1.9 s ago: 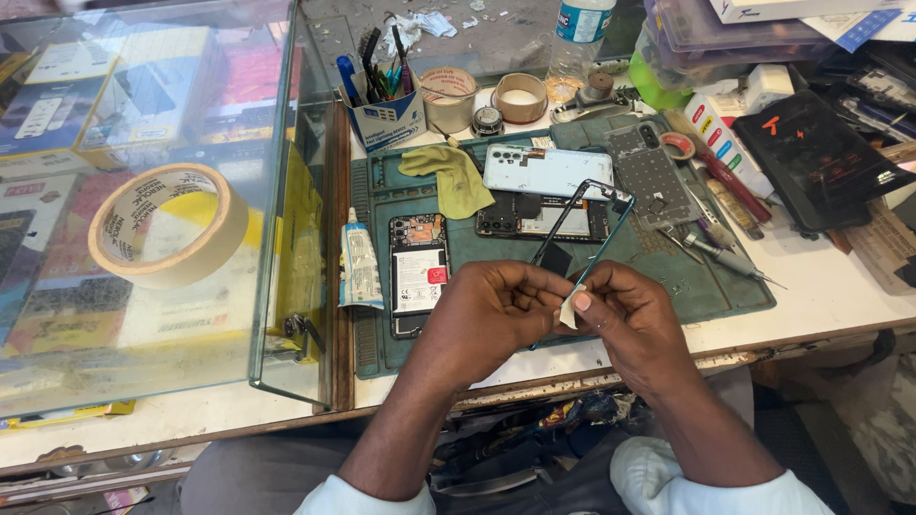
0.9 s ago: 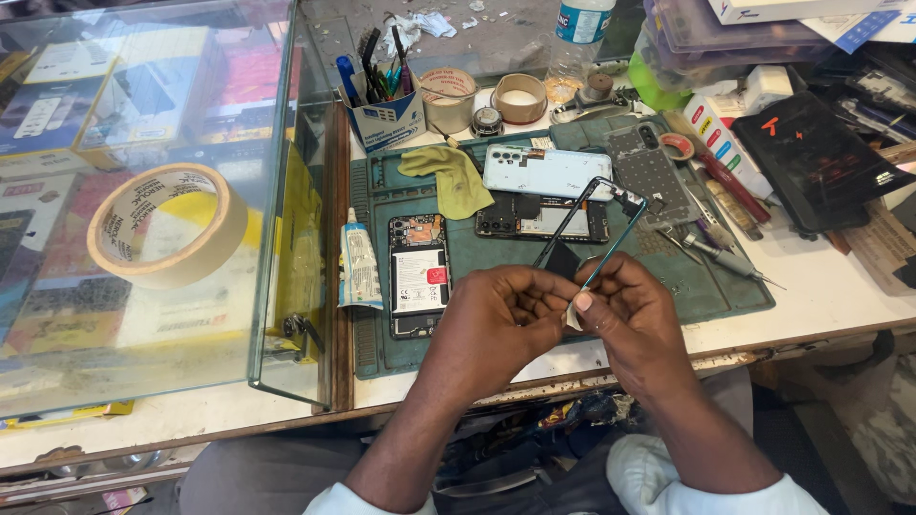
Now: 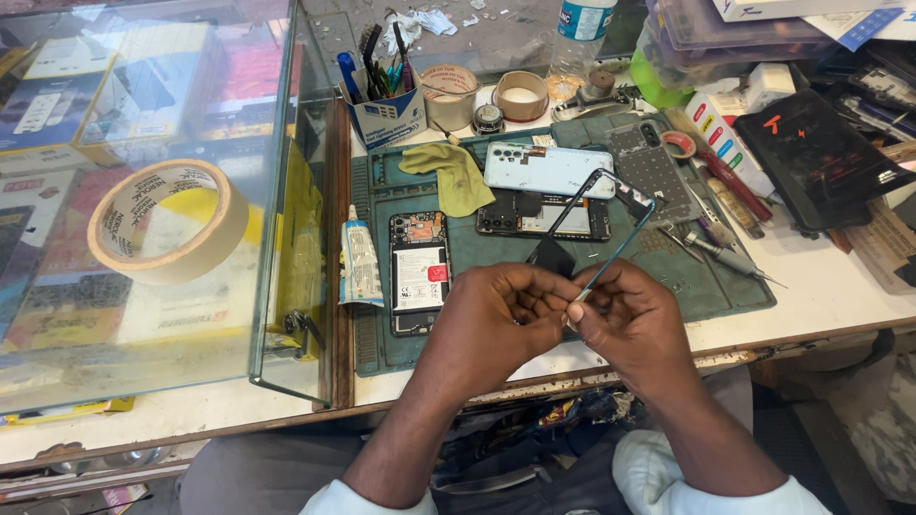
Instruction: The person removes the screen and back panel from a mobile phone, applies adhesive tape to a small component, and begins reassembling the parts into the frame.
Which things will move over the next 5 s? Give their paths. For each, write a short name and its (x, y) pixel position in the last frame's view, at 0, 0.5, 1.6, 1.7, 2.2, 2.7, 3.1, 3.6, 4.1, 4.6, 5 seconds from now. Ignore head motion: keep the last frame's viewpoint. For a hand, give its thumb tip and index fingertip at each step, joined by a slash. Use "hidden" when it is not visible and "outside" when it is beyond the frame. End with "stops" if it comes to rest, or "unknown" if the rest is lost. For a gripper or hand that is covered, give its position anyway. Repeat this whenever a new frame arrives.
blue-edged phone frame: (581, 255) (584, 253) (585, 266) (585, 265) (588, 253) (575, 257) (559, 255) (564, 254) (578, 253) (588, 260) (605, 258)
small piece of masking tape: (577, 305) (582, 299) (573, 302) (573, 300) (577, 300) (572, 288) (559, 288) (561, 289) hidden hidden hidden
left hand: (574, 322)/(571, 301) (577, 322)/(573, 296) (570, 321)/(575, 304) (570, 320)/(575, 302) (574, 315)/(576, 299) (562, 307)/(568, 287) (552, 291)/(557, 280) (551, 288)/(559, 278) (563, 320)/(566, 301) (566, 327)/(569, 306) (560, 314)/(551, 306)
right hand: (575, 311)/(577, 286) (582, 310)/(580, 292) (578, 302)/(582, 293) (581, 301)/(582, 294) (583, 302)/(584, 286) (585, 303)/(579, 276) (561, 322)/(563, 267) (565, 313)/(571, 264) (577, 328)/(580, 284) (606, 301)/(590, 291) (618, 299)/(602, 286)

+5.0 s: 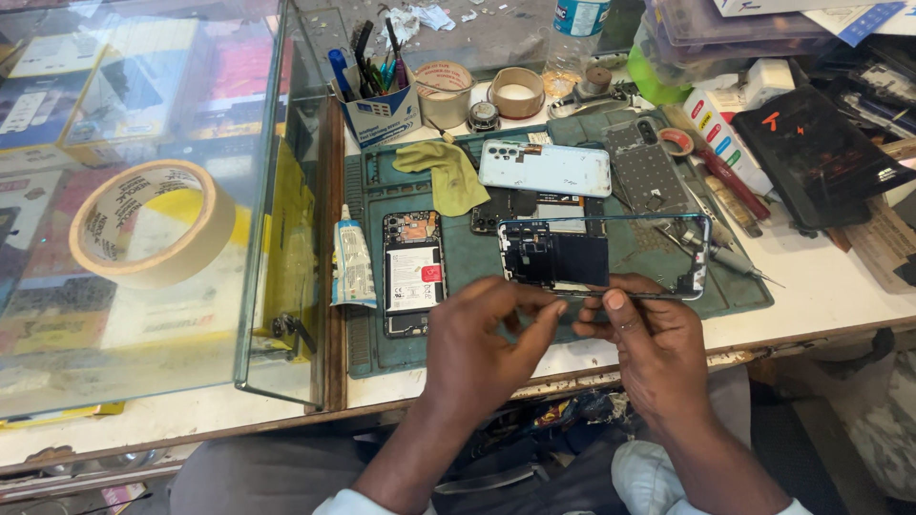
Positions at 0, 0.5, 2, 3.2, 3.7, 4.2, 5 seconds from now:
blue-edged phone frame: (601, 257) (611, 274) (563, 321) (590, 257) (598, 267) (586, 274) (614, 292)
small piece of masking tape: hidden (572, 290) hidden (554, 285) (557, 285) (552, 292) (565, 301)
left hand: (556, 315)/(547, 306) (553, 296)/(558, 297) (534, 299)/(536, 285) (545, 295)/(558, 301) (537, 293)/(552, 298) (536, 295)/(550, 310) (563, 308)/(573, 315)
right hand: (615, 299)/(599, 285) (613, 300)/(599, 285) (599, 309)/(569, 296) (619, 293)/(582, 292) (622, 294)/(594, 289) (612, 304)/(590, 296) (584, 309)/(579, 305)

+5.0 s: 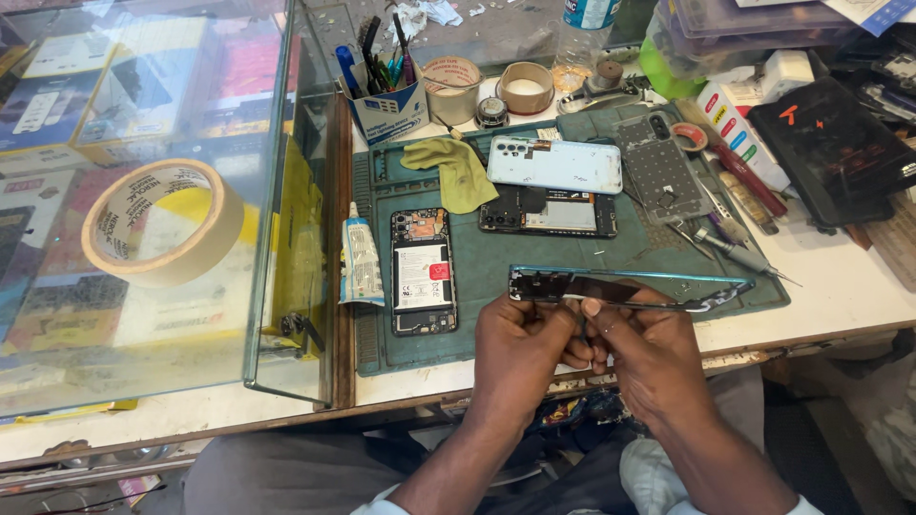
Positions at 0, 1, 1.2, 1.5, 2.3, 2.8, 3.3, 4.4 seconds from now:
blue-edged phone frame: (624, 290) (615, 302) (603, 297) (603, 285) (607, 284) (601, 265) (607, 270) (611, 266)
right hand: (594, 307)/(588, 303) (587, 315)/(582, 308) (582, 316)/(573, 314) (596, 310)/(584, 310) (596, 312)/(586, 310) (621, 298)/(609, 296) (645, 296)/(636, 283) (669, 287)/(660, 276)

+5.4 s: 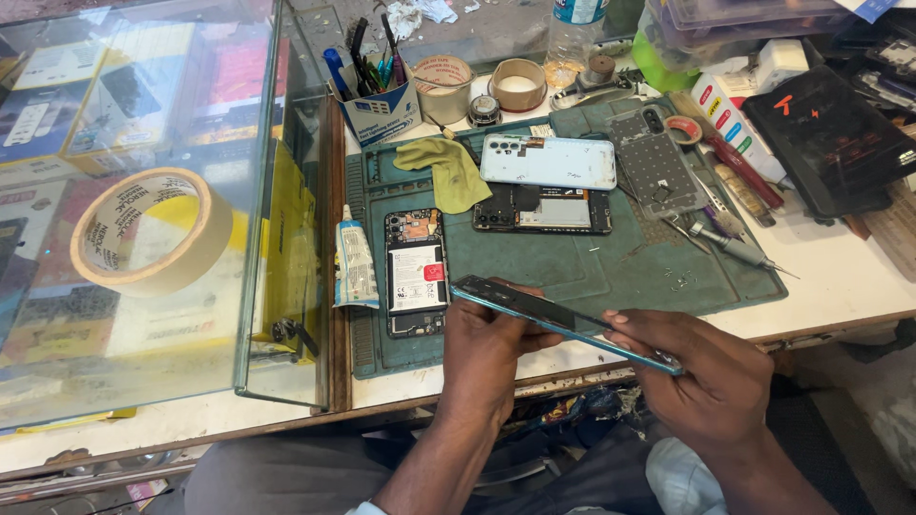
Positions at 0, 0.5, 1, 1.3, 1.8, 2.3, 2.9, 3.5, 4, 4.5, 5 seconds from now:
blue-edged phone frame: (565, 320) (569, 311) (566, 310) (556, 313) (600, 275) (589, 280) (570, 297) stops
small piece of masking tape: hidden hidden hidden hidden hidden (560, 308) (549, 328) stops
left hand: (530, 293)/(537, 296) (526, 293)/(545, 295) (536, 297)/(553, 297) (538, 299)/(551, 299) (556, 303)/(560, 290) (526, 318)/(489, 264) (512, 329)/(483, 292) (510, 338)/(495, 307) (511, 330)/(494, 290) (527, 287)/(527, 263) (529, 288)/(537, 265)
right hand: (616, 342)/(620, 318) (625, 329)/(628, 307) (622, 324)/(622, 302) (613, 334)/(615, 309) (647, 299)/(644, 283) (646, 296)/(638, 262) (608, 300)/(625, 242) (614, 296)/(635, 251) (610, 250)/(612, 241) (609, 257)/(612, 244) (579, 277)/(585, 261)

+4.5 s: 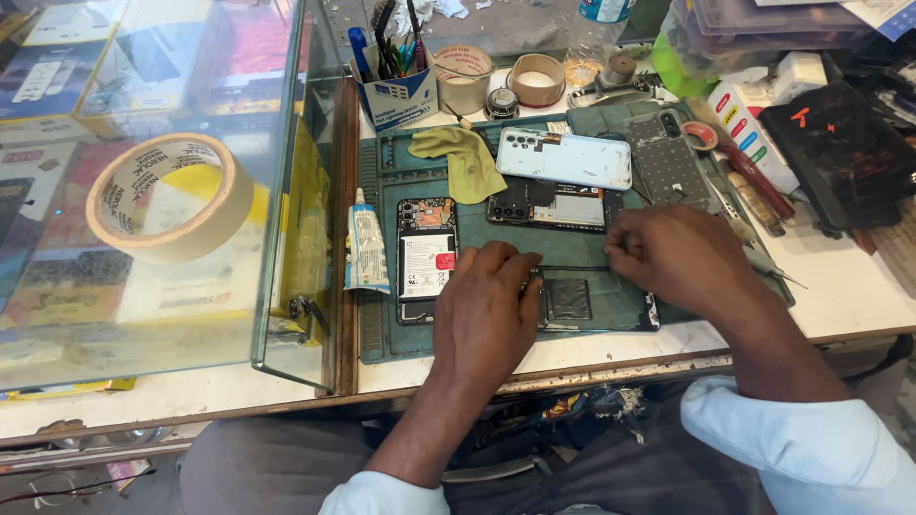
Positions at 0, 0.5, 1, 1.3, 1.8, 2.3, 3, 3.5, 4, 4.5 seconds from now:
large roll of masking tape: (169, 197) (169, 197) (169, 197) (169, 197) (169, 197) (169, 197) (169, 197) (180, 197) (583, 276) (576, 317)
left hand: (534, 283)/(535, 259) (535, 285)/(544, 263) (532, 289)/(545, 261) (532, 289)/(545, 261) (535, 287)/(548, 265) (537, 288)/(546, 263) (549, 295)/(549, 263) (229, 225)/(195, 186) (525, 290)/(543, 282) (555, 330)/(561, 315)
right hand: (614, 259)/(618, 247) (584, 277)/(591, 261) (579, 276)/(585, 263) (575, 275)/(581, 263) (580, 275)/(586, 262) (581, 271)/(589, 260) (651, 255)/(654, 248) (643, 261)/(647, 253) (647, 314)/(670, 253) (590, 344)/(605, 261)

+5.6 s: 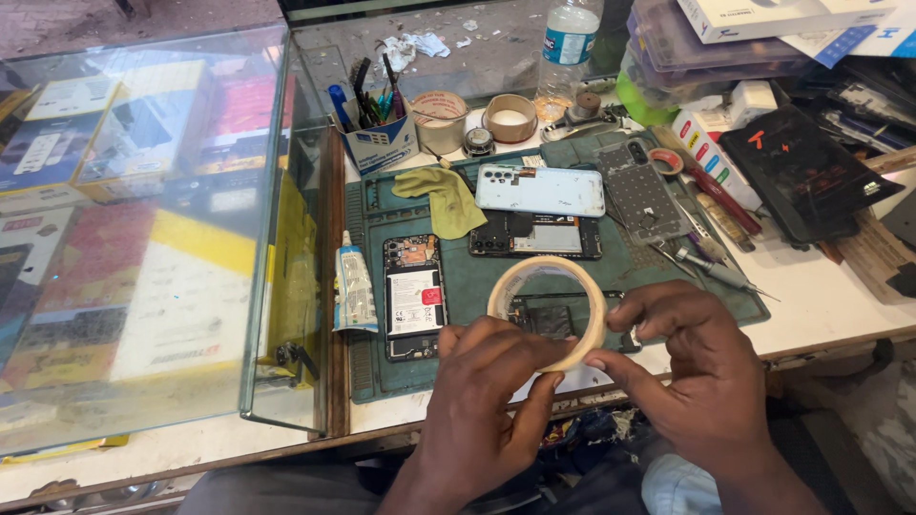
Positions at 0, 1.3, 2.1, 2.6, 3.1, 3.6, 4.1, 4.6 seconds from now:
large roll of masking tape: (547, 313) (538, 322) (508, 293) (518, 321) (506, 302) (513, 329) (526, 349) (508, 338)
small piece of masking tape: hidden hidden hidden hidden (556, 345) (556, 358) (558, 380) (593, 355)
left hand: (550, 381)/(566, 347) (552, 392)/(571, 349) (516, 342)/(530, 305) (529, 349)/(527, 327) (538, 345)/(531, 327) (539, 355)/(521, 355) (539, 357)/(525, 358) (510, 325)/(508, 339)
right hand: (600, 366)/(643, 329) (608, 349)/(612, 327) (584, 316)/(585, 301) (566, 341)/(571, 322) (567, 351)/(570, 342) (562, 362)/(572, 347) (556, 375)/(573, 363) (596, 370)/(603, 349)

